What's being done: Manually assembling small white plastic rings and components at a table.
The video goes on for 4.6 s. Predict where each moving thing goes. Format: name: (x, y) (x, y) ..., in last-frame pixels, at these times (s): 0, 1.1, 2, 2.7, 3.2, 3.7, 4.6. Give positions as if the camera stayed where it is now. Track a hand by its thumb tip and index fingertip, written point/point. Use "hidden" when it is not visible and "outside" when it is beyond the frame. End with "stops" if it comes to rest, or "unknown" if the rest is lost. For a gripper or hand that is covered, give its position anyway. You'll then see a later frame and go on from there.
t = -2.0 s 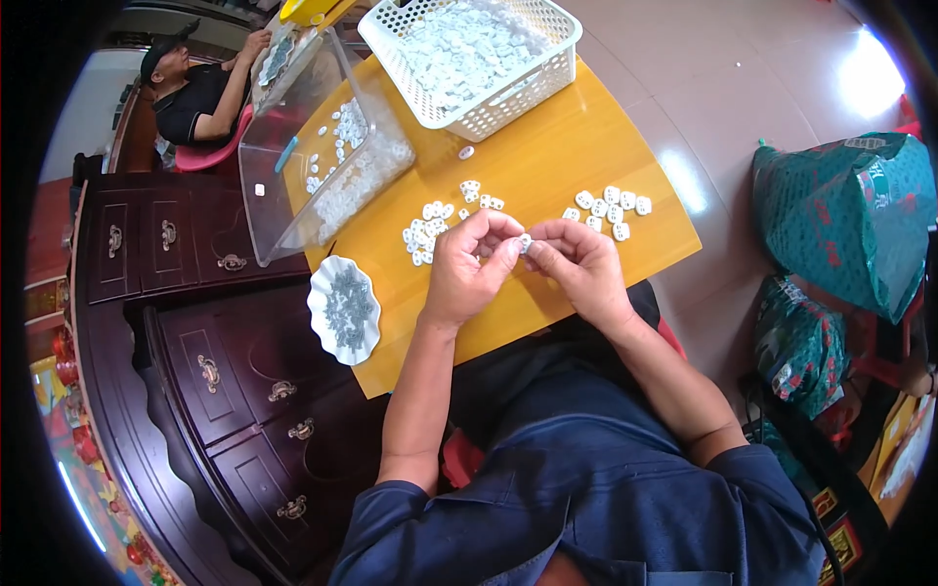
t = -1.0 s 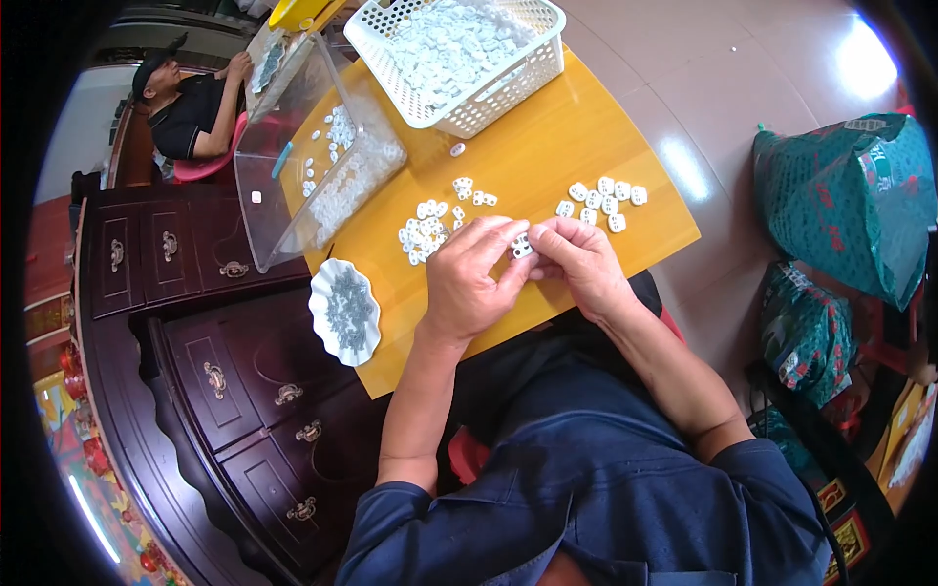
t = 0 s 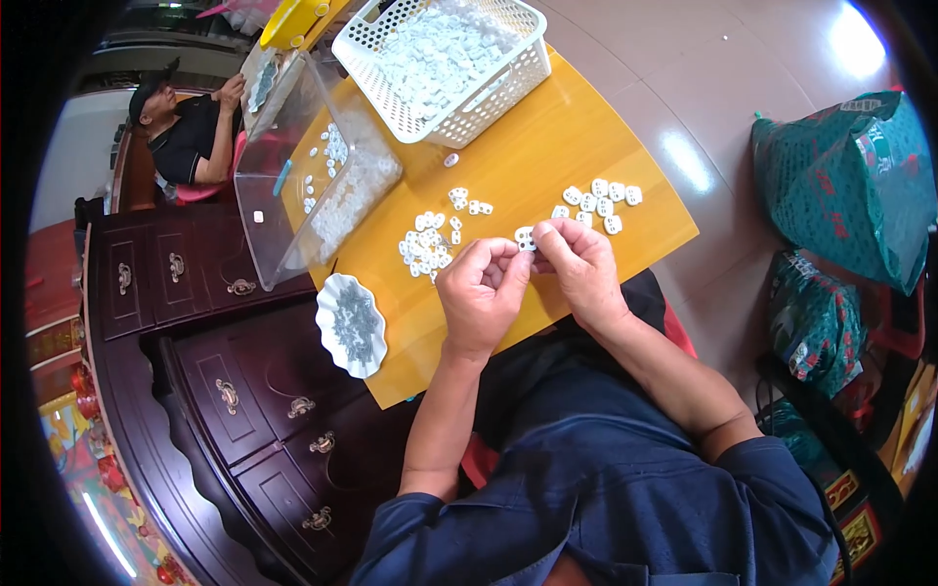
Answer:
white plastic two-hole assembly: (526, 239) (519, 248) (517, 251) (513, 249) (556, 226) (557, 218) hidden
left hand: (524, 254)/(514, 255) (524, 259)/(506, 215) (524, 255)/(521, 235) (527, 259)/(519, 238) (555, 240)/(553, 214) (451, 165)/(446, 162) (518, 204)/(513, 204)
right hand: (538, 227)/(528, 240) (531, 233)/(523, 247) (531, 240)/(523, 250) (557, 217)/(552, 228) (643, 160)/(625, 145) (614, 190)/(596, 162) (577, 208)/(558, 207)

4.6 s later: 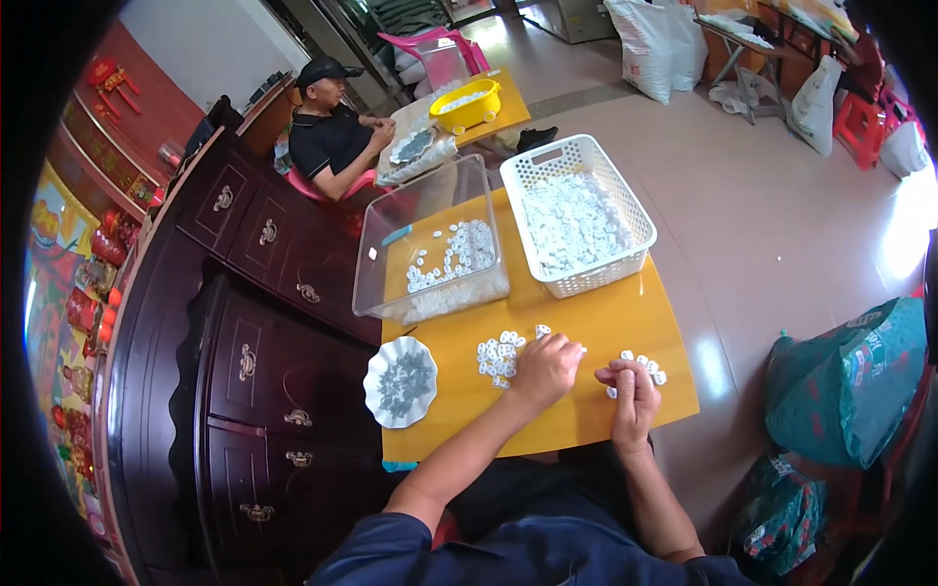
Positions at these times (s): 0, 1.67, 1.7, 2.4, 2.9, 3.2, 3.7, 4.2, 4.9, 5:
left hand: (580, 355)/(576, 354) (560, 356)/(555, 356) (562, 356)/(556, 357) (605, 384)/(615, 356) (594, 427)/(597, 418) (529, 430)/(529, 428) (508, 376)/(508, 372) (516, 370)/(516, 367) stops
right hand: (625, 370)/(611, 366) (586, 382)/(576, 387) (587, 383)/(577, 388) (592, 379)/(581, 389) (585, 389)/(580, 393) (575, 380)/(570, 385) (577, 390)/(571, 393) stops

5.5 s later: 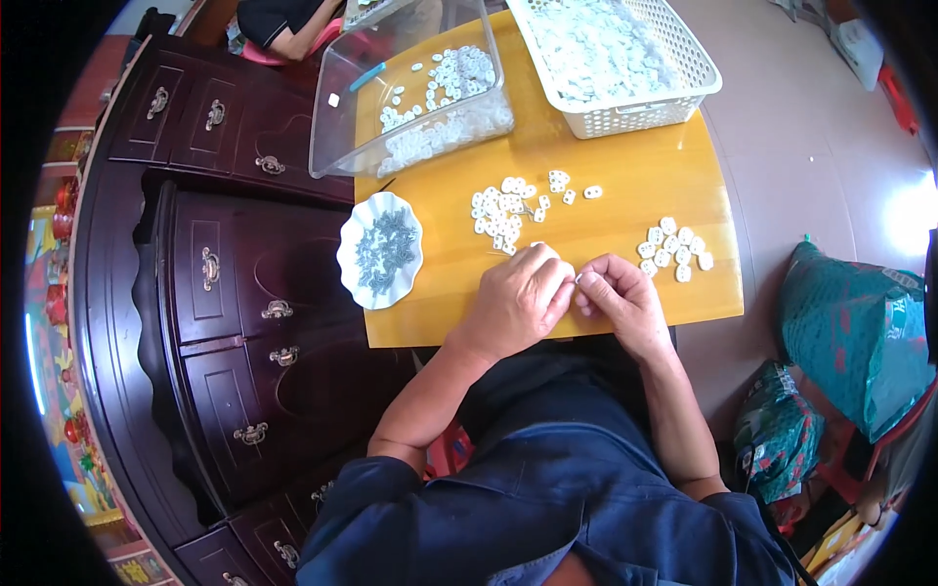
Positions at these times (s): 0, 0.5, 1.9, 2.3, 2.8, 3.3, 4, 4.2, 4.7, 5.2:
small white plastic insert: (579, 277) hidden hidden hidden hidden hidden (577, 274) (574, 275) (590, 261) (596, 259)
small metal spring: hidden hidden hidden hidden hidden hidden hidden (568, 277) (579, 261) (586, 258)
left hand: (566, 282)/(560, 280) (575, 282)/(569, 281) (579, 273)/(573, 269) (579, 268)/(573, 269) (575, 264)/(570, 266) (569, 262)/(568, 267) (565, 271)/(565, 274) (562, 272)/(561, 275) (545, 248)/(553, 243) (567, 213)/(571, 193)
right hand: (587, 274)/(580, 283) (588, 274)/(581, 292) (589, 261)/(585, 271) (590, 260)/(587, 267) (589, 260)/(586, 264) (589, 270)/(588, 274) (582, 278)/(576, 272) (578, 279)/(574, 273) (592, 265)/(587, 262) (600, 264)/(593, 260)

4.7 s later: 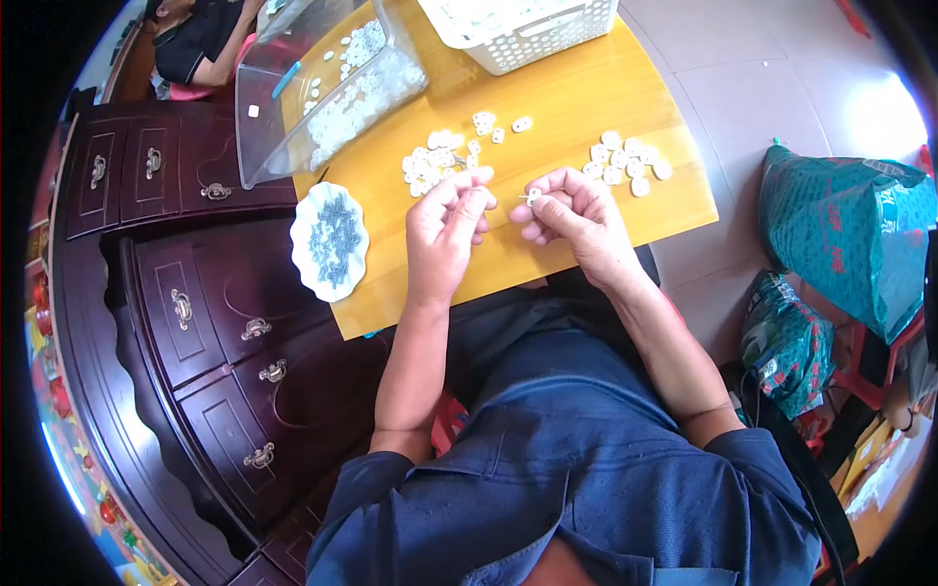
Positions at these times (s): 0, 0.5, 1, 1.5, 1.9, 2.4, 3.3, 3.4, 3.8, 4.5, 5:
white oval plastic ring: (522, 125) (522, 125) (517, 147) (512, 171) (507, 191) (514, 182) (518, 193) (517, 193) (523, 199) (531, 194) (535, 199)
small white plastic insert: (535, 193) (541, 190) (557, 184) (554, 182) (554, 184) (554, 184) (538, 194) (538, 194) (530, 198) hidden hidden
small metal spring: (523, 196) (530, 191) (547, 183) (543, 182) (544, 184) (541, 183) (529, 194) (527, 195) hidden hidden hidden
left hand: (482, 191)/(492, 184) (502, 151)/(502, 130) (529, 128)/(521, 129) (500, 174)/(501, 162) (504, 194)/(507, 185) (506, 198)/(504, 179) (516, 206)/(513, 186) (518, 206)/(514, 187) (521, 210)/(522, 191) (538, 214)/(530, 169) (535, 204)/(540, 180)
right hand: (538, 198)/(532, 196) (546, 194)/(539, 192) (564, 185)/(555, 179) (562, 183)/(552, 176) (560, 187)/(551, 177) (559, 194)/(551, 184) (545, 194)/(536, 190) (544, 196)/(535, 192) (536, 198)/(528, 197) (539, 191)/(527, 197) (551, 185)/(538, 196)

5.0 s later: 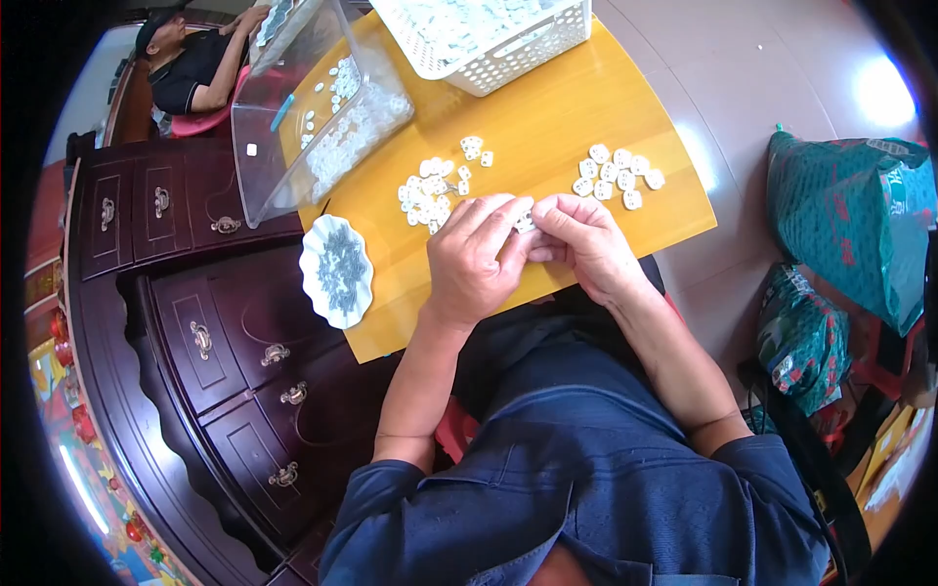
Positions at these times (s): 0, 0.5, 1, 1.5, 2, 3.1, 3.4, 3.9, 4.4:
white oval plastic ring: (523, 223) (527, 220) (572, 185) hidden hidden hidden hidden hidden hidden
bunch of assembled white plastic pieces: (616, 174) (616, 174) (616, 174) (639, 176) (694, 174) (696, 166) (696, 164) outside hidden
left hand: (525, 227)/(527, 203) (531, 221)/(532, 200) (563, 226)/(546, 169) (650, 221)/(643, 137) (693, 183)/(695, 145) (731, 149)/(698, 142) (709, 112)/(675, 112) outside (517, 216)/(524, 212)
right hand: (540, 206)/(528, 218) (542, 206)/(533, 220) (591, 173)/(581, 178) (712, 134)/(685, 132) (699, 125)/(669, 128) (677, 131)/(650, 124) (686, 146)/(677, 154) outside/(692, 28) outside

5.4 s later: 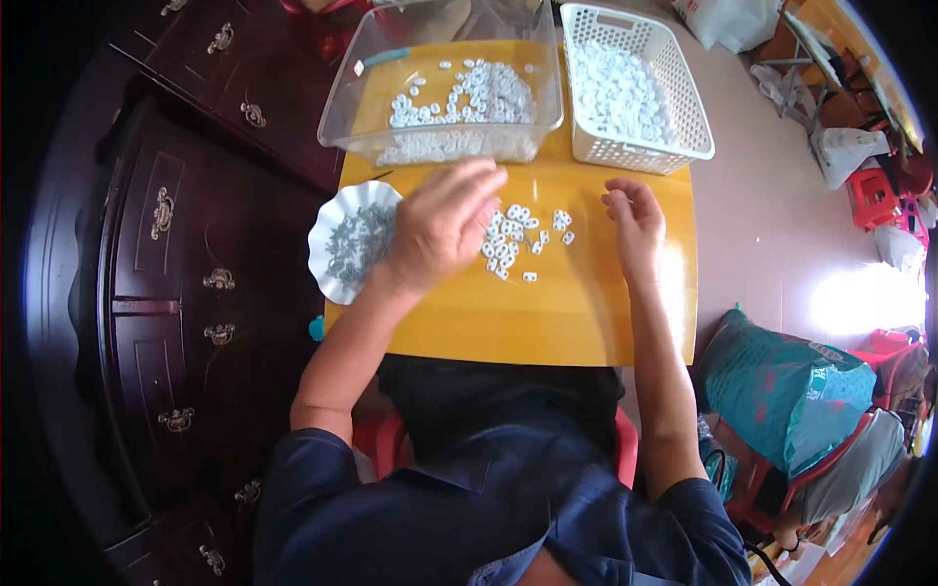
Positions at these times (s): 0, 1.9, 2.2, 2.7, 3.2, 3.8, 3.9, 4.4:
small white plastic insert: (529, 275) (529, 275) (529, 275) (529, 275) (529, 275) (545, 289) (548, 292) (559, 321)
small metal spring: hidden hidden hidden hidden hidden (489, 310) (499, 309) (542, 311)
left hand: (490, 200)/(492, 172) (520, 262)/(523, 254) (520, 258)/(524, 249) (519, 249)/(516, 248) (471, 304)/(467, 304) (483, 314)/(483, 311) (493, 311)/(495, 308) (537, 317)/(541, 294)
right hand: (613, 190)/(608, 184) (587, 230)/(591, 214) (589, 231)/(589, 217) (585, 231)/(586, 217) (537, 275)/(542, 266) (539, 286)/(548, 284) (553, 293)/(559, 290) (562, 322)/(559, 320)

